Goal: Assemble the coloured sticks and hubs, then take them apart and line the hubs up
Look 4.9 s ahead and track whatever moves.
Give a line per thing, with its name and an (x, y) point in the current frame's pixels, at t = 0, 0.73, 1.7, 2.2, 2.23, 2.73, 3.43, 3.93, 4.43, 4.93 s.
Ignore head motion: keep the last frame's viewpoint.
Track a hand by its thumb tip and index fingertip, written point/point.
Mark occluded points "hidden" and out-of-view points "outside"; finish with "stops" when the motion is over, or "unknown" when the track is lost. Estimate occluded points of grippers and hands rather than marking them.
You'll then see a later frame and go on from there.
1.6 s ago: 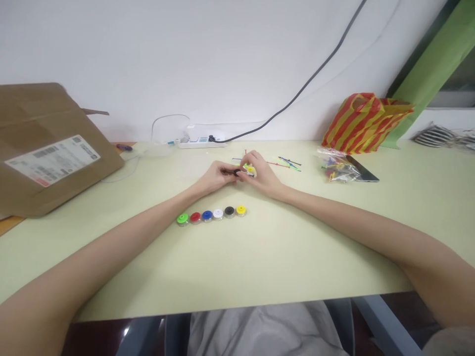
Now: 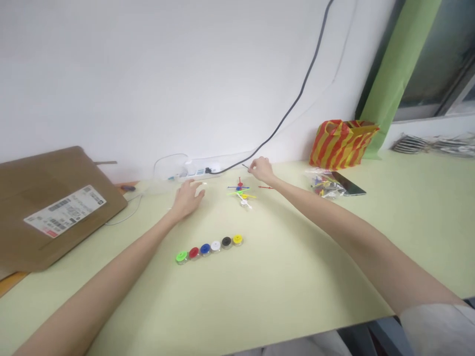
black hub with sticks: (249, 169) (247, 183) stops
clear plastic bag: (199, 190) (214, 184) (228, 212) (225, 208) (225, 208) (223, 205) (217, 200) (234, 186) (236, 211) (235, 209)
left hand: (205, 191)/(203, 185) (209, 189)/(214, 193) (209, 215)/(212, 221) (207, 212)/(209, 218) (207, 212)/(209, 218) (204, 210)/(206, 216) (202, 208)/(200, 211) (216, 201)/(222, 205) (218, 210)/(224, 214) (212, 209)/(232, 190)
right hand: (251, 172)/(251, 172) (256, 187)/(247, 165) (330, 165)/(325, 152) (340, 180)/(349, 171) (340, 181)/(350, 171) (333, 183)/(346, 171) (376, 169)/(383, 154) (256, 206)/(237, 202) (254, 214)/(251, 215) (260, 218)/(257, 225)

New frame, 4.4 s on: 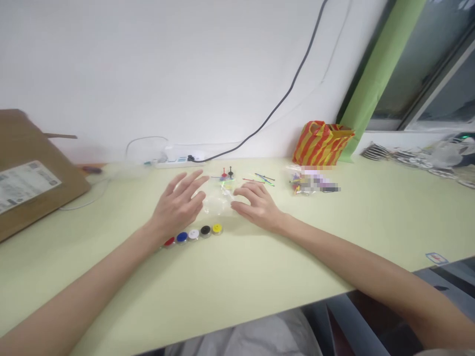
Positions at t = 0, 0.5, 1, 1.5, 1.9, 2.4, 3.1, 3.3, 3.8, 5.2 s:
yellow hub with sticks: (227, 187) (227, 187) (227, 187) (227, 187) (227, 187) (227, 187) (227, 187) (227, 187) (227, 190) (181, 201)
white hub with sticks: (227, 193) (227, 193) (227, 193) (227, 193) (227, 193) (225, 191) (187, 194) hidden hidden hidden
clear plastic bag: (217, 201) (216, 198) (202, 196) (189, 196) (180, 193) (189, 191) (189, 194) (192, 191) (191, 193) (185, 194)
left hand: (197, 199)/(204, 203) (191, 198)/(214, 179) (177, 194)/(206, 170) (189, 201)/(204, 173) (183, 198)/(187, 170) (187, 202)/(187, 173) (195, 200)/(189, 172) (192, 199)/(186, 172) (190, 203)/(187, 175) (198, 199)/(184, 168)
right hand: (235, 204)/(232, 205) (240, 208)/(237, 215) (214, 214)/(198, 200) (196, 216)/(178, 209) (222, 175)/(230, 182) (233, 193)/(239, 194) (209, 185)/(190, 187) (223, 168)/(208, 170) (237, 191)/(239, 193) (196, 196)/(202, 202)

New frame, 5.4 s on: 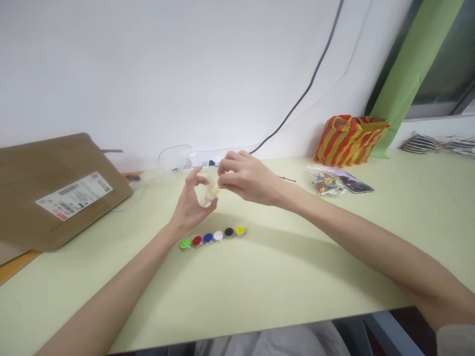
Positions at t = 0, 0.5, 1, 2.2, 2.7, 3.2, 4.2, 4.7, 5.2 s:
blue hub with sticks: (242, 182) (242, 182) (242, 182) hidden hidden hidden (243, 182) (240, 171) (235, 154)
green hub with sticks: (242, 187) (242, 187) (243, 187) (211, 187) (208, 204) (212, 186) (200, 191) (201, 192) (216, 215)
yellow hub with sticks: (210, 195) (212, 205) (211, 205) (213, 202) (220, 201) (223, 188) (209, 188) (210, 190) (219, 208)
white hub with sticks: hidden hidden hidden hidden hidden hidden (218, 197) (221, 195) (228, 218)
clear plastic bag: (210, 190) (215, 201) (222, 203) (215, 195) (214, 195) (218, 180) (211, 190) (214, 191) (221, 202)
left hand: (214, 198)/(203, 168) (198, 204)/(215, 187) (214, 211)/(216, 188) (223, 202)/(214, 181) (223, 202)/(212, 175) (221, 194)/(216, 179) (222, 194)/(219, 191) (221, 192)/(219, 183) (221, 208)/(233, 189)
right hand: (221, 183)/(224, 190) (258, 181)/(249, 182) (252, 187)/(253, 190) (222, 188)/(227, 193) (222, 186)/(223, 193) (226, 160)/(211, 158) (248, 190)/(241, 186) (248, 166)/(243, 168) (243, 140)/(244, 140)

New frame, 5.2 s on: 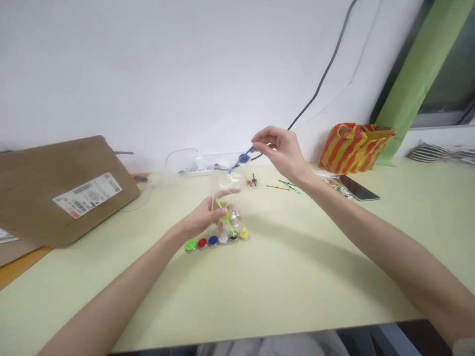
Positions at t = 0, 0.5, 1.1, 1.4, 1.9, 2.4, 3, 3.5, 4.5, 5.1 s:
red hub with sticks: (249, 183) (249, 183) (249, 183) (249, 183) (249, 183) (242, 185) (248, 185) (235, 167) hidden (237, 190)
blue hub with sticks: (243, 158) (223, 201) (216, 204) (213, 198) (219, 202) (220, 204) (221, 206) (223, 207) (224, 207) (228, 201)
green hub with sticks: (225, 217) (231, 229) (228, 214) (221, 210) (221, 200) (222, 201) (223, 202) (226, 204) hidden (238, 205)
yellow hub with sticks: (226, 210) (231, 211) (227, 207) (222, 206) (227, 203) (227, 205) (229, 206) (231, 209) (236, 207) (239, 203)
white hub with sticks: (235, 221) (239, 222) (238, 213) (229, 211) hidden hidden hidden hidden hidden hidden
clear plastic bag: (229, 205) (231, 216) (229, 208) (224, 204) (225, 200) (226, 202) (227, 202) (229, 205) (230, 204) (236, 197)
left hand: (229, 210)/(239, 192) (236, 221)/(245, 195) (231, 197)/(236, 190) (228, 194)/(228, 189) (235, 210)/(232, 193) (235, 211)/(233, 196) (236, 211)/(233, 196) (235, 215)/(236, 198) (241, 213)/(237, 202) (241, 213)/(240, 191)
right hand: (253, 145)/(253, 145) (230, 186)/(231, 185) (255, 172)/(247, 171) (262, 191)/(248, 185) (259, 195)/(250, 193) (261, 188)/(245, 185) (254, 186)/(249, 188) (251, 156)/(246, 158) (232, 190)/(234, 203) (243, 178)/(243, 179)

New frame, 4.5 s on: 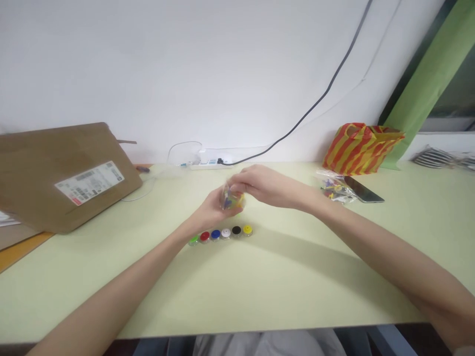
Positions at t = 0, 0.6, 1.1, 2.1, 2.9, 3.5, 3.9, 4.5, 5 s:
black hub with sticks: (258, 176) (258, 176) hidden hidden hidden (252, 149) (241, 170) (242, 197) (236, 204)
red hub with sticks: hidden (243, 184) (243, 190) (247, 192) (225, 186) (231, 198) (231, 198) (233, 210) (231, 212)
blue hub with sticks: (227, 202) (232, 196) (229, 196) (233, 197) (213, 188) (219, 196) (220, 196) (221, 200) (222, 204)
green hub with sticks: hidden (242, 200) (240, 204) (243, 212) (227, 197) (225, 198) (224, 198) (230, 217) (227, 219)
yellow hub with sticks: (239, 202) (243, 198) (240, 200) (242, 203) (229, 190) (239, 200) (240, 201) (240, 216) (238, 218)
clear plastic bag: (234, 199) (241, 192) (239, 192) (242, 194) (225, 187) (231, 199) (232, 197) (236, 210) (232, 212)
left hand: (244, 208)/(240, 197) (245, 208)/(244, 186) (241, 210)/(244, 208) (241, 216)/(249, 197) (236, 194)/(233, 184) (242, 204)/(236, 185) (243, 202)/(237, 183) (243, 202)/(242, 191) (240, 197)/(238, 190)
right hand: (237, 185)/(238, 198) (250, 172)/(249, 174) (258, 190)/(252, 183) (257, 182)/(254, 186) (253, 182)/(251, 172) (254, 154)/(250, 146) (244, 163)/(240, 169) (248, 194)/(245, 192) (240, 196)/(243, 196)

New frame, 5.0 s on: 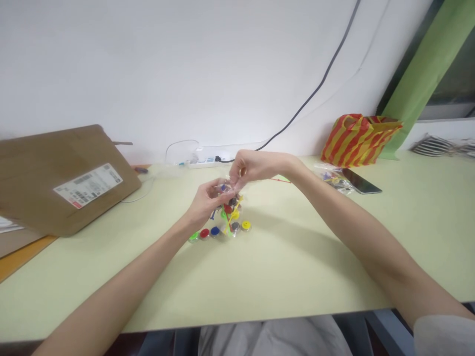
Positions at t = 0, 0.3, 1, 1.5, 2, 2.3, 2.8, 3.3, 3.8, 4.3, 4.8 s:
black hub with sticks: (233, 201) (231, 197) (228, 192) (236, 185) (239, 189) (222, 189) (234, 190) stops
red hub with sticks: (229, 209) (227, 206) (225, 199) (236, 193) (242, 195) (224, 196) (234, 196) stops
blue hub with sticks: (219, 202) (218, 202) (215, 200) (224, 196) (230, 198) (213, 195) (224, 199) stops
green hub with sticks: (225, 216) (224, 214) (222, 208) (234, 200) (241, 202) (223, 201) (233, 202) stops
yellow hub with sticks: (235, 215) (234, 211) (233, 203) (244, 192) (248, 192) (230, 194) (239, 192) stops
clear plastic bag: (229, 209) (228, 205) (227, 197) (236, 188) (239, 190) (223, 188) (232, 190) stops
left hand: (237, 193)/(235, 187) (233, 188)/(234, 185) (231, 183)/(228, 177) (224, 180)/(228, 172) (224, 178)/(231, 181) (215, 175)/(219, 174) (217, 176)/(225, 179) (216, 174)/(225, 179) (215, 177)/(222, 184) (212, 182)/(209, 180) (227, 182)/(227, 175)
right hand: (236, 193)/(240, 193) (232, 186)/(235, 185) (226, 160)/(228, 174) (231, 153)/(232, 156) (230, 151)/(237, 156) (233, 163)/(238, 165) (235, 162)/(240, 166) (235, 163)/(241, 168) (231, 157)/(232, 165) (230, 180)/(234, 183) (241, 174)/(235, 172)

